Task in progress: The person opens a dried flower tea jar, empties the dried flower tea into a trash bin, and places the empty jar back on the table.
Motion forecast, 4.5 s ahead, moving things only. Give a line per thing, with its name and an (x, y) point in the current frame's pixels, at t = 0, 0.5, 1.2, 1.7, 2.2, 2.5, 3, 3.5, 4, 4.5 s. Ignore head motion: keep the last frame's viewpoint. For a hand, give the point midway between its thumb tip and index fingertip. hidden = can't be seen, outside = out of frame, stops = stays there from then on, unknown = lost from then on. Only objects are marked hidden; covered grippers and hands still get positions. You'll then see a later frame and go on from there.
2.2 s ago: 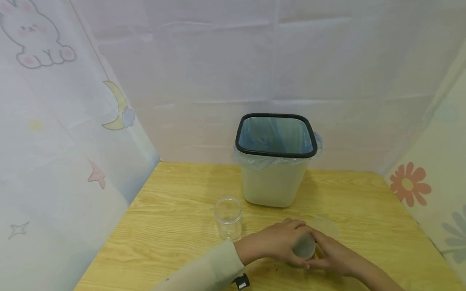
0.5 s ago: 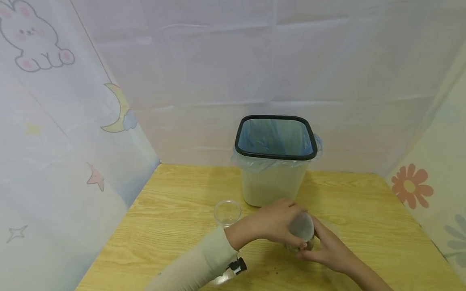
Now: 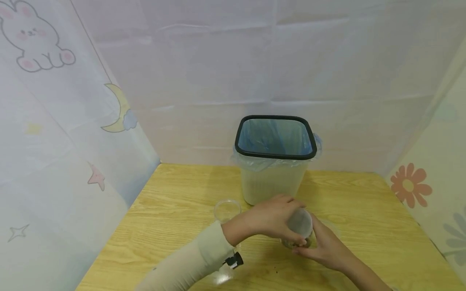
left hand: (312, 225) (309, 229) (308, 232) (309, 230) (306, 229) (308, 226) (307, 234) (308, 235) (307, 230) (305, 236)

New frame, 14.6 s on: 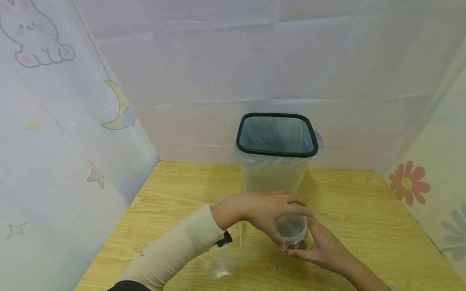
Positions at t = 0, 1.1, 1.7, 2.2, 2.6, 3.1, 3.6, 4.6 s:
round translucent jar lid: (291, 226) (291, 229) (291, 228) (291, 228) (290, 227) (286, 222) (276, 217) (246, 208)
left hand: (306, 234) (307, 238) (308, 236) (307, 236) (307, 234) (300, 229) (292, 223) (263, 212)

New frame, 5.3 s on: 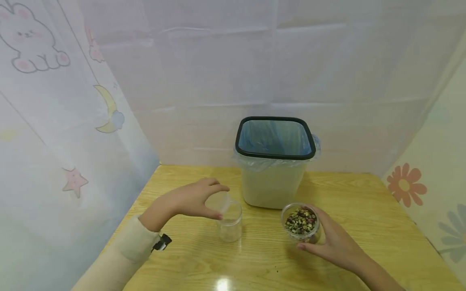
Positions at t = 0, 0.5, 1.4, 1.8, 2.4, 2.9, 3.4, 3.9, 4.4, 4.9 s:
clear jar of dried flower tea: (301, 224) (309, 222) (321, 213) (324, 207) (328, 200) (335, 186) (339, 175) (341, 163) (341, 154) (339, 145)
round translucent jar lid: (217, 203) (201, 201) (186, 216) (186, 223) (186, 227) stops
left hand: (231, 205) (214, 203) (198, 218) (197, 223) (198, 230) (198, 232) (199, 234) (199, 235) (201, 226) (209, 189)
right hand: (304, 224) (311, 222) (323, 213) (326, 208) (331, 200) (339, 188) (342, 177) (343, 166) (342, 156) (342, 147)

